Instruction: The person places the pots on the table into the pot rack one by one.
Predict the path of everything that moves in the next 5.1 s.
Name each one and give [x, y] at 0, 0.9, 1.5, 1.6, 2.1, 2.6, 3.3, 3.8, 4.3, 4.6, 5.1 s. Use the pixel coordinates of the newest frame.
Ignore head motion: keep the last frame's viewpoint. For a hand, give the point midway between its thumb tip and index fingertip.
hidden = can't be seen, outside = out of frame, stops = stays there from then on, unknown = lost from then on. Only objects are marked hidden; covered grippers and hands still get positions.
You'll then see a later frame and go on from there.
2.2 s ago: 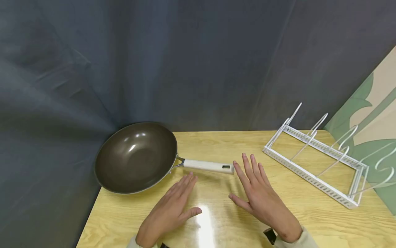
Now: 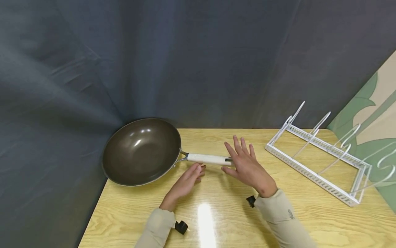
white wok with dark interior and cream handle: [145, 152] [145, 152] [145, 153] [145, 152] [145, 152] [147, 151] [147, 150] [149, 150] [151, 150] [155, 145] [162, 139]
left hand: [206, 165] [201, 153] [201, 150] [202, 149] [200, 149] [201, 152] [197, 164] [196, 170] [198, 175] [201, 176] [207, 177]
right hand: [228, 156] [224, 157] [219, 159] [219, 161] [223, 173] [222, 178] [219, 188] [217, 195] [218, 203] [219, 208] [220, 211]

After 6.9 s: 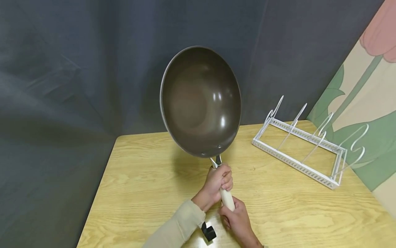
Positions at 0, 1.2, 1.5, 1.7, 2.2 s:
white wok with dark interior and cream handle: [202, 107] [253, 89] [264, 86] [271, 84] [286, 85]
left hand: [232, 172] [261, 165] [264, 164] [267, 164] [275, 161]
right hand: [225, 210] [244, 203] [247, 202] [249, 201] [254, 197]

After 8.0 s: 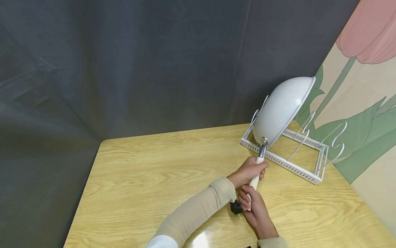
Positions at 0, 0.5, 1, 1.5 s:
left hand: [271, 167] [270, 169] [261, 169] [241, 167]
right hand: [249, 190] [248, 184] [248, 183] [255, 177]

